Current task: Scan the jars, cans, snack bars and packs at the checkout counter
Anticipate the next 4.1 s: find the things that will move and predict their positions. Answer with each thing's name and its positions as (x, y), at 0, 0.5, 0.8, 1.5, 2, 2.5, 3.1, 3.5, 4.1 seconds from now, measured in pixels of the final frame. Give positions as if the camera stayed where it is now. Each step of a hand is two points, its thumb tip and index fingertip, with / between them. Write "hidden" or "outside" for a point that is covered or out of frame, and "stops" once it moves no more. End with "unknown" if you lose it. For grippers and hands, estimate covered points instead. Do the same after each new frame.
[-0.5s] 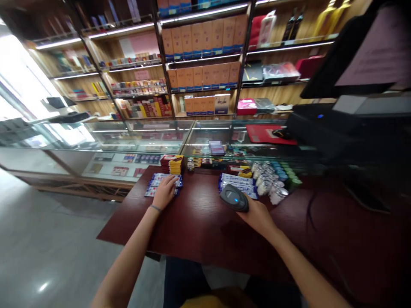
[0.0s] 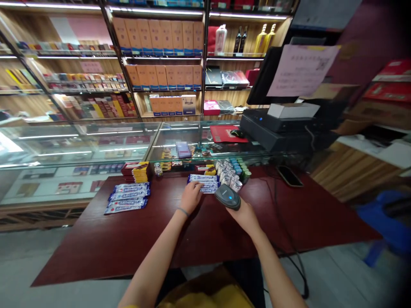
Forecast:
dark gray handheld barcode scanner: (228, 197) (231, 197) (228, 195) (208, 195) (195, 196) (191, 196) (202, 196) (223, 196) (229, 196)
blue and white snack bar: (205, 190) (207, 192) (193, 182) (186, 186) (139, 185) (135, 185) (132, 186) stops
left hand: (201, 192)/(203, 185) (203, 192)/(204, 192) (189, 185)/(192, 185) (183, 188)/(186, 186) (135, 189)/(138, 183) (127, 187)/(132, 182) (159, 187)/(162, 181) (200, 188)/(202, 181) (203, 188)/(205, 185)
right hand: (226, 206)/(227, 193) (230, 205)/(230, 194) (226, 202)/(229, 189) (208, 203)/(210, 194) (194, 203)/(197, 195) (191, 204)/(193, 194) (202, 204)/(203, 195) (222, 203)/(224, 193) (228, 203)/(231, 195)

